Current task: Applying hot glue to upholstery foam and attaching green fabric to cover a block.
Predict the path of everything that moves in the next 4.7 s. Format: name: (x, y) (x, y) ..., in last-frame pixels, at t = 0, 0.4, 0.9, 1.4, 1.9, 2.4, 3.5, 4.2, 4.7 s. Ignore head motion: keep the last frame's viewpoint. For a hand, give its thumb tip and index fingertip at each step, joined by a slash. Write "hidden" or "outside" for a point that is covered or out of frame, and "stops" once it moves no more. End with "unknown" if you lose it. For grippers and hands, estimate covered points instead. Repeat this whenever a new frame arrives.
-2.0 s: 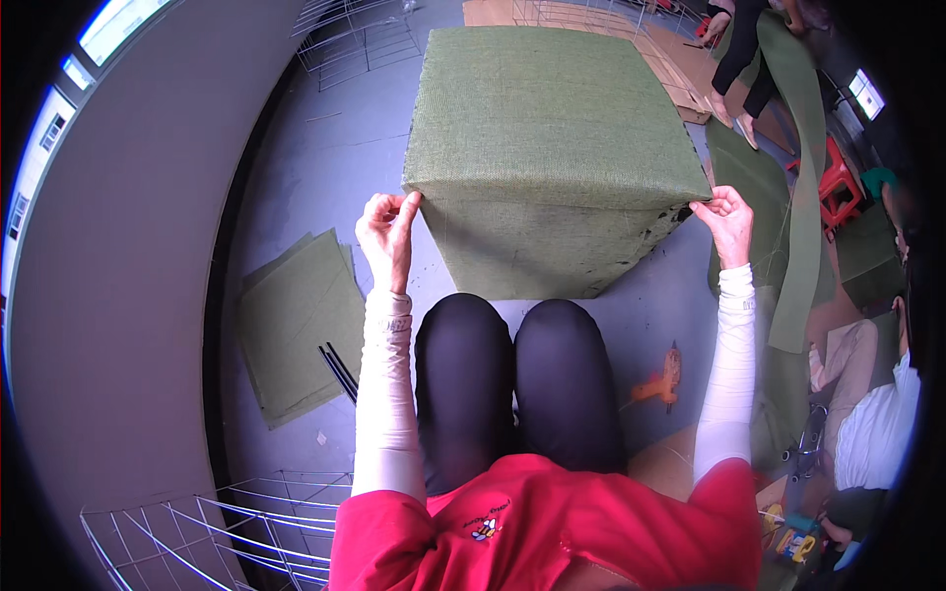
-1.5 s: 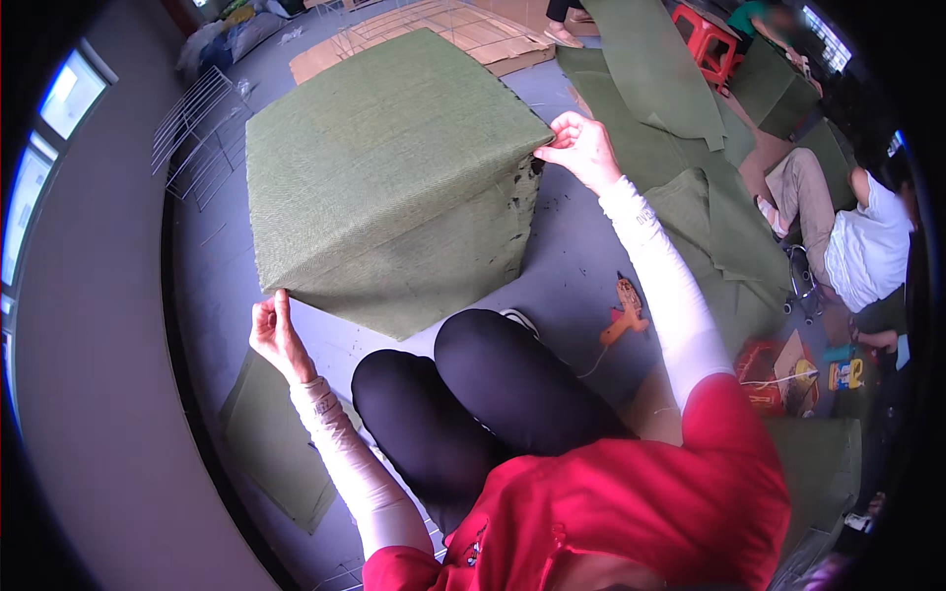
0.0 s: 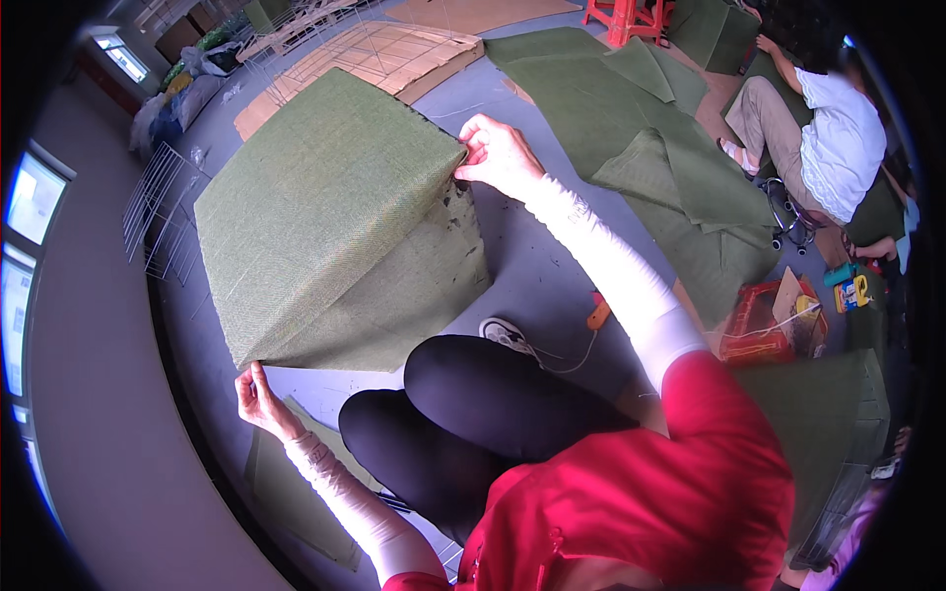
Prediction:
orange hot glue gun: (599, 312) (599, 312) (599, 312) (599, 312) (599, 312) (599, 312) (599, 312) (599, 312) (618, 271)
left hand: (252, 365)/(261, 373) (252, 365)/(260, 372) (253, 365)/(261, 374) (256, 388)/(264, 389) (248, 405)/(240, 393) (290, 379)/(287, 365) (612, 316)/(606, 315) (521, 253)/(520, 238) (522, 261)/(529, 273)
right hand: (458, 173)/(463, 145) (457, 170)/(463, 144) (460, 173)/(462, 146) (450, 171)/(459, 149) (494, 152)/(491, 153) (599, 277)/(596, 283) (640, 308)/(549, 255) (602, 329)/(601, 333) (590, 312)/(604, 321)

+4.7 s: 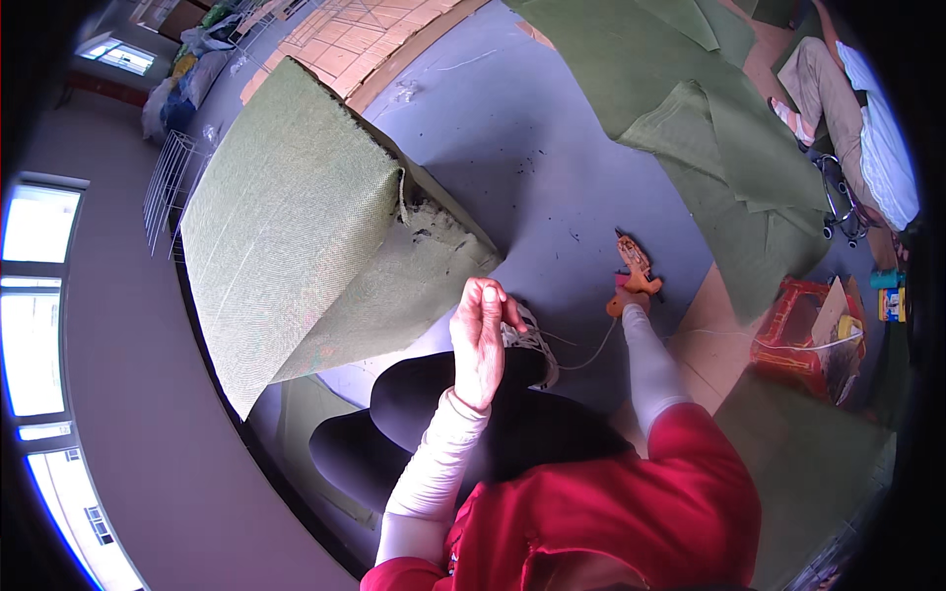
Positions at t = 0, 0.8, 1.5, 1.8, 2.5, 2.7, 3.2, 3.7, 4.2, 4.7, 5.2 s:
green fabric cover sheet: (281, 214) (272, 223) (252, 234) (242, 272) (237, 351) (240, 354) (240, 360) (238, 364) hidden hidden hidden
orange hot glue gun: (634, 269) (699, 449) (444, 342) (422, 296) (486, 215) (496, 211) (517, 198) (531, 187) (509, 195) (498, 207) (497, 210)
left hand: (493, 287)/(504, 297) (399, 204)/(340, 175) (334, 232)/(347, 208) (324, 230)/(336, 202) (318, 188)/(322, 185) (326, 187)/(329, 180) (325, 202)/(325, 193) (314, 210)/(312, 204) (291, 243)/(282, 233) (282, 251)/(276, 239) (274, 256)/(271, 248)
right hand: (615, 285)/(631, 295) (632, 279)/(635, 265) (467, 336)/(461, 307) (450, 304)/(446, 275) (467, 259)/(481, 226) (472, 259)/(481, 226) (463, 275)/(479, 243) (458, 273)/(475, 242) (447, 288)/(460, 257) (437, 301)/(448, 269) (444, 291)/(458, 264)

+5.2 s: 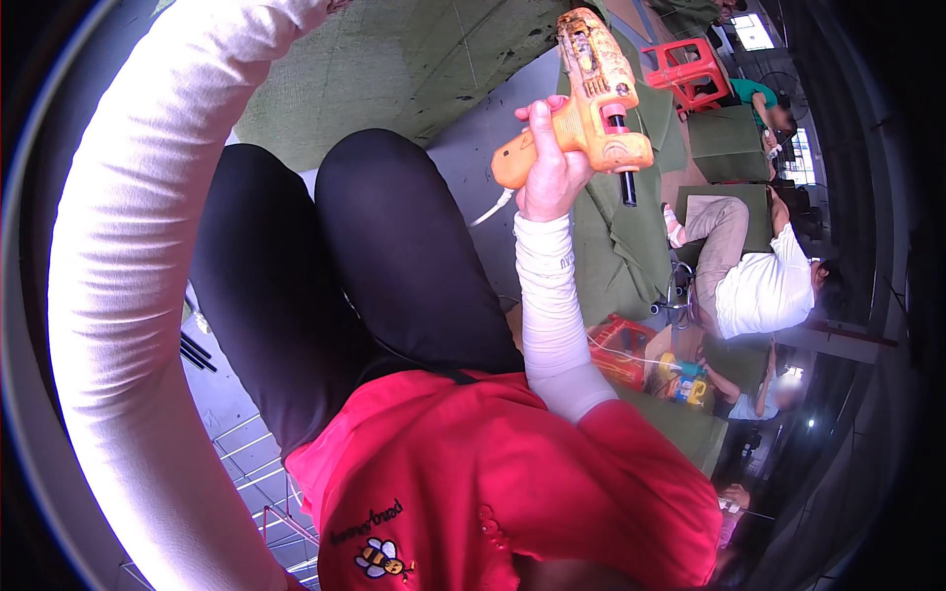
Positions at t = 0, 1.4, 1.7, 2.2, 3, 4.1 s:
orange hot glue gun: (591, 98) (585, 98) (585, 93) (563, 87) (559, 84) (540, 80)
right hand: (537, 104)/(560, 98) (566, 102)/(556, 95) (561, 97)/(559, 92) (535, 93)/(535, 91) (528, 95)/(525, 94) (511, 88)/(503, 84)

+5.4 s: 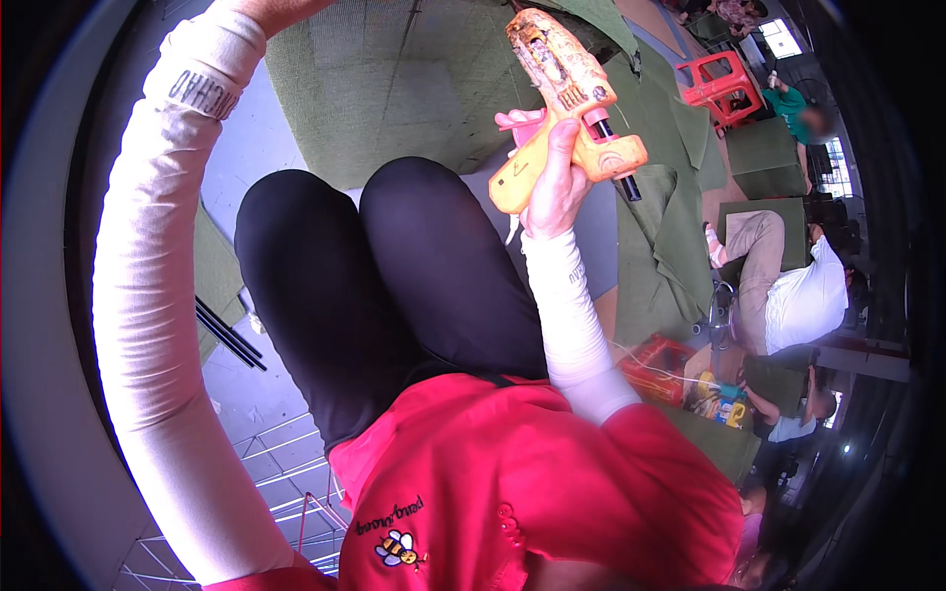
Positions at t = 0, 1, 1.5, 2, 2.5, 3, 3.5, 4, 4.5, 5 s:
green fabric cover sheet: (603, 18) (600, 22) (602, 18) (590, 13) (592, 17) (596, 18) (586, 14) (613, 41) (620, 48) (623, 46)
orange hot glue gun: (566, 100) (547, 90) (535, 83) (536, 83) (520, 78) (512, 76) (544, 90) (579, 99) stops
right hand: (568, 118)/(551, 94) (545, 105)/(535, 100) (532, 102)/(521, 95) (534, 104)/(517, 87) (522, 99)/(508, 89) (515, 97)/(497, 89) (541, 108)/(522, 108) (575, 113)/(550, 113) (563, 120)/(538, 115) (571, 118)/(544, 115)

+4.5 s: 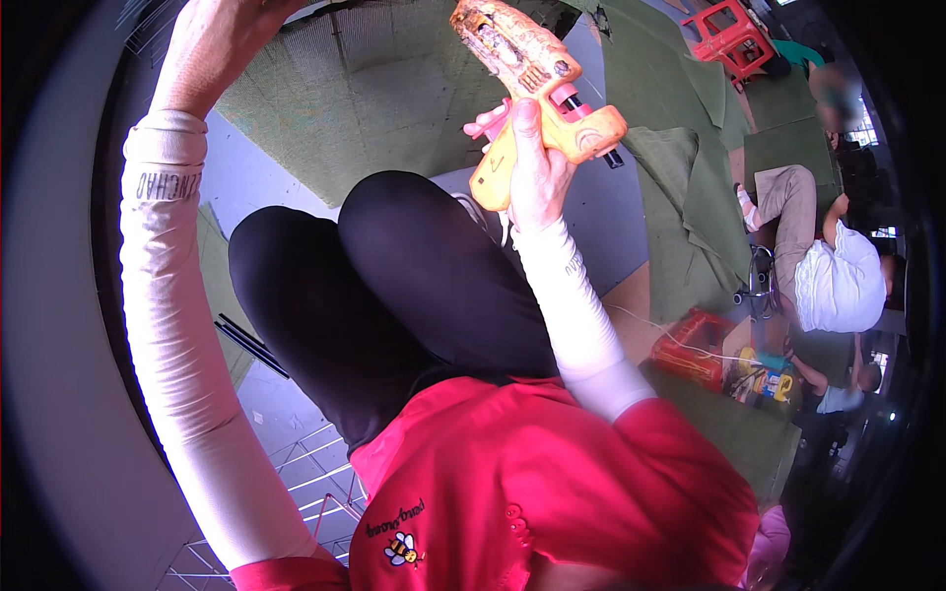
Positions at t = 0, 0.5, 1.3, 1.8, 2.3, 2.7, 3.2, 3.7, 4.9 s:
green fabric cover sheet: (576, 6) (576, 2) hidden hidden (186, 83) (184, 81) (181, 79) (189, 70) (214, 42)
orange hot glue gun: (529, 77) (538, 78) (540, 83) (617, 99) (630, 100) (624, 89) (623, 84) (619, 87) (615, 101)
right hand: (524, 100)/(503, 99) (534, 96)/(511, 97) (539, 105)/(514, 106) (613, 104)/(587, 107) (630, 100)/(613, 101) (624, 89)/(619, 83) (619, 86)/(606, 88) (620, 85)/(603, 88) (616, 119)/(589, 114)

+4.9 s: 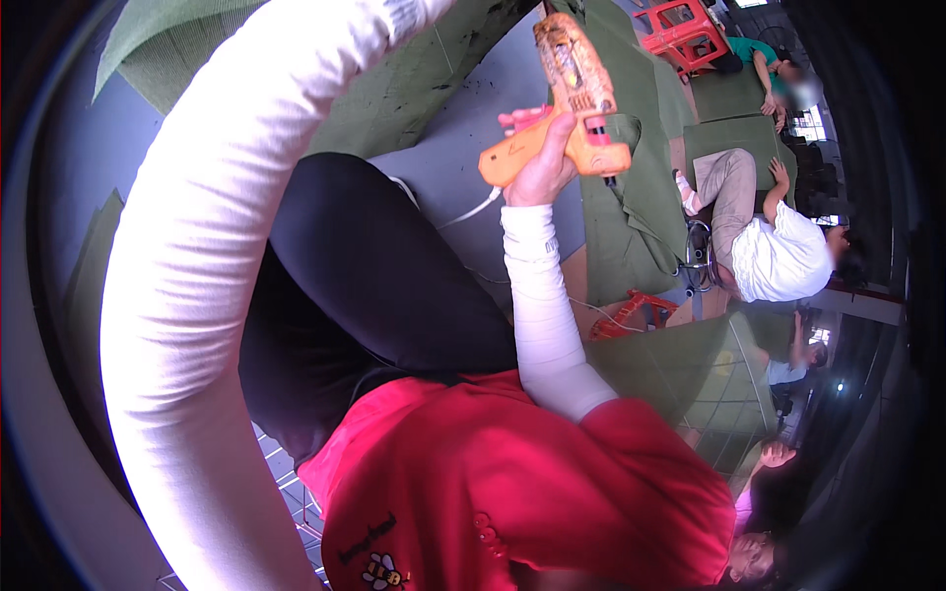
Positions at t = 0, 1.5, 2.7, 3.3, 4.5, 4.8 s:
green fabric cover sheet: (148, 27) outside outside outside outside outside
orange hot glue gun: (573, 98) (518, 172) stops
left hand: outside outside (522, 46)/(551, 18) (414, 5)/(418, 17) (419, 14)/(426, 26) (413, 27)/(418, 40)
right hand: (575, 117)/(544, 109) (495, 32)/(506, 18) (499, 3)/outside (494, 7)/outside (425, 6)/outside (411, 23)/outside

